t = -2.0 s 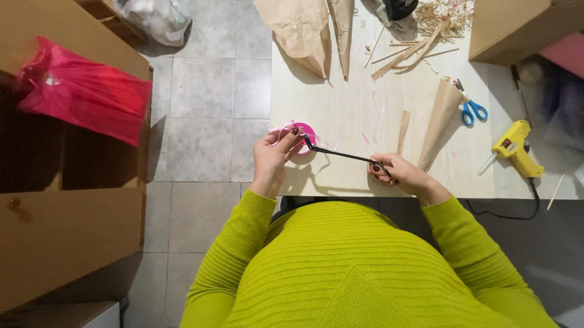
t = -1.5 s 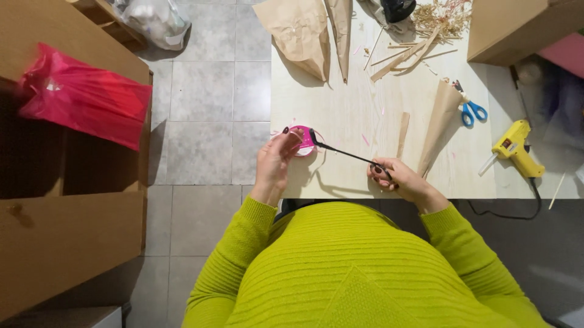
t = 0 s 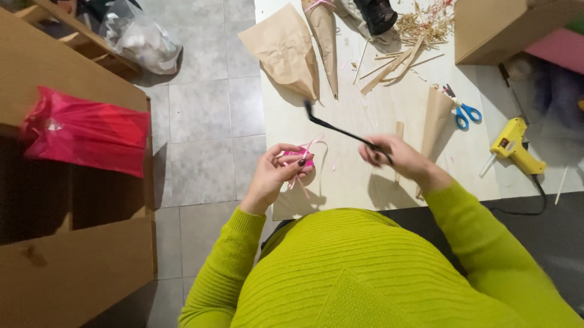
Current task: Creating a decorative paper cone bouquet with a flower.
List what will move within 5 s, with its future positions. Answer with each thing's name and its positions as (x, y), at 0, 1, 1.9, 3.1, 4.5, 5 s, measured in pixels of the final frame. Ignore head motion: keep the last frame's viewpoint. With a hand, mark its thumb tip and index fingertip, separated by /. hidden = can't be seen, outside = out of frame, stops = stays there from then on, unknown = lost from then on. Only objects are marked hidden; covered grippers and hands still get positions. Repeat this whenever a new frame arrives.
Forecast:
black wick trimmer scissors: (348, 134) (354, 183) (351, 184) (331, 155) (366, 178) (366, 178)
small pink ribbon bow: (301, 164) (314, 173) (313, 173) (322, 161) (316, 152) (315, 150)
left hand: (300, 162)/(303, 151) (314, 174)/(327, 147) (315, 174)/(325, 145) (333, 167)/(332, 131) (321, 153)/(323, 129) (321, 153)/(323, 128)
right hand: (367, 158)/(368, 159) (374, 199)/(374, 207) (371, 203)/(372, 210) (352, 171)/(368, 167) (397, 200)/(394, 199) (392, 201)/(399, 202)

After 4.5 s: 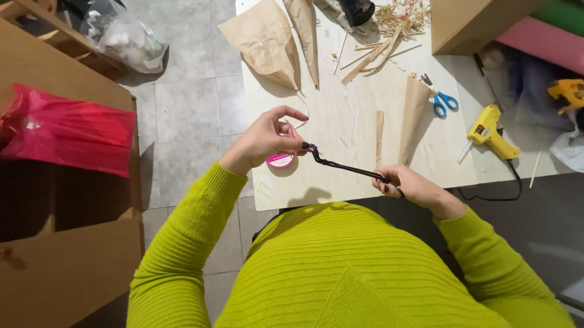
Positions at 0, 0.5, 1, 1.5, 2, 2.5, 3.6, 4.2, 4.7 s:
black wick trimmer scissors: (351, 169) (351, 169) (341, 134) (314, 125) stops
small pink ribbon bow: (299, 144) (298, 142) (284, 138) (297, 140) (345, 155) (440, 138) hidden (449, 130) (449, 130)
paper cone bouquet with white flower: (412, 114) (412, 114) (412, 114) (412, 114) (412, 114) (412, 114) (430, 96) (423, 98) (441, 106)
left hand: (303, 144)/(305, 121) (303, 144)/(305, 120) (291, 135)/(292, 120) (283, 117)/(301, 124) (336, 145)/(347, 141) (416, 135)/(398, 108) (444, 114)/(422, 53) (440, 111)/(418, 59) (433, 92)/(449, 83)
right hand: (382, 190)/(379, 188) (377, 191)/(384, 191) (349, 161)/(365, 159) (336, 141)/(343, 131) (342, 159)/(344, 156) (436, 138)/(438, 133) (473, 108)/(490, 77) (489, 119)/(522, 80) (496, 151)/(510, 128)

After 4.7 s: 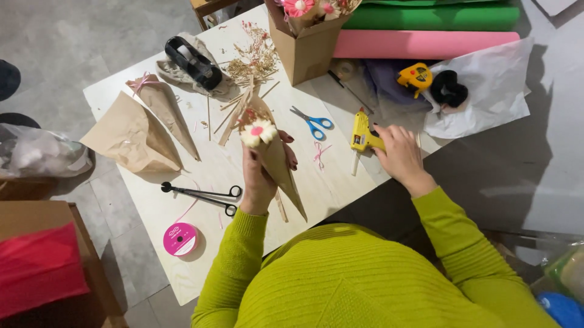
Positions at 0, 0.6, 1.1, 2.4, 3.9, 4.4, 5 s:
paper cone bouquet with white flower: (272, 157) (276, 155) (294, 157) (291, 163) stops
yellow hot glue gun: (364, 134) (416, 122) (352, 151) (341, 155) (336, 165) (347, 164) (340, 162)
left hand: (251, 153)/(275, 131) (239, 129)/(275, 121) (267, 131)/(283, 116) (278, 138)/(278, 118) stops
right hand: (375, 151)/(376, 127) (423, 140)/(402, 116) (363, 161)/(335, 152) (347, 169)/(338, 175) (337, 181)/(336, 174) (349, 179)/(344, 161) (339, 176)/(342, 172)

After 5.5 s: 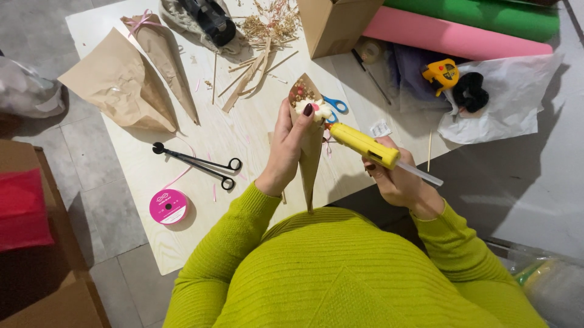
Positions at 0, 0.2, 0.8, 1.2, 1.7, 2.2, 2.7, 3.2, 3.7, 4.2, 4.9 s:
small pink ribbon bow: (328, 143) (328, 143) (328, 143) (328, 143) (328, 143) (328, 143) (328, 143) (328, 143) (328, 143) (328, 143) (329, 125)
paper cone bouquet with white flower: (309, 143) (308, 142) (309, 143) (309, 142) (305, 137) (322, 142) (321, 141) (267, 124) (260, 136) (259, 137) (269, 138)
yellow hot glue gun: (367, 148) (372, 149) (371, 150) (369, 153) (387, 141) (400, 129) (395, 127) (442, 117) (378, 114) (375, 116) (361, 113)
left hand: (307, 111)/(308, 95) (304, 110)/(304, 90) (305, 111)/(307, 95) (306, 111)/(307, 94) (293, 103)/(301, 91) (316, 109)/(314, 96) (320, 111)/(315, 96) (251, 94)/(251, 85) (239, 105)/(239, 91) (235, 106)/(241, 94) (246, 107)/(265, 101)
right hand: (365, 163)/(367, 157) (370, 165)/(370, 156) (365, 168)/(365, 159) (364, 170)/(365, 149) (380, 164)/(383, 143) (344, 137)/(355, 131) (342, 131)/(357, 131) (404, 124)/(409, 123) (379, 122)/(384, 116) (383, 134)/(392, 112) (332, 134)/(328, 129)

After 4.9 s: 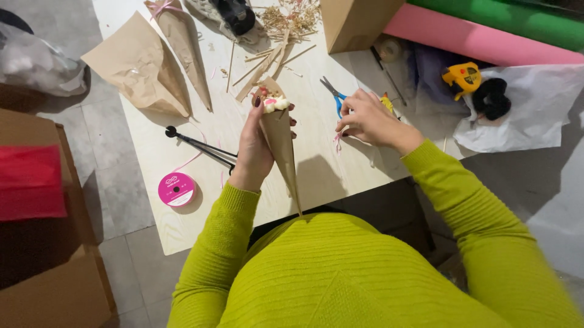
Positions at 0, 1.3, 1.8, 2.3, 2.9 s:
small pink ribbon bow: (339, 137) (269, 121) (276, 122) (279, 130) (293, 139)
paper cone bouquet with white flower: (279, 137) (286, 146) (288, 147) (287, 149) (295, 150)
left hand: (258, 104)/(278, 99) (261, 106)/(274, 105) (264, 107)/(278, 103) (271, 132)/(284, 107) (296, 145)/(299, 111)
right hand: (344, 136)/(340, 131) (292, 121)/(289, 116) (298, 135)/(285, 123) (312, 144)/(316, 108) (306, 181)/(303, 165)

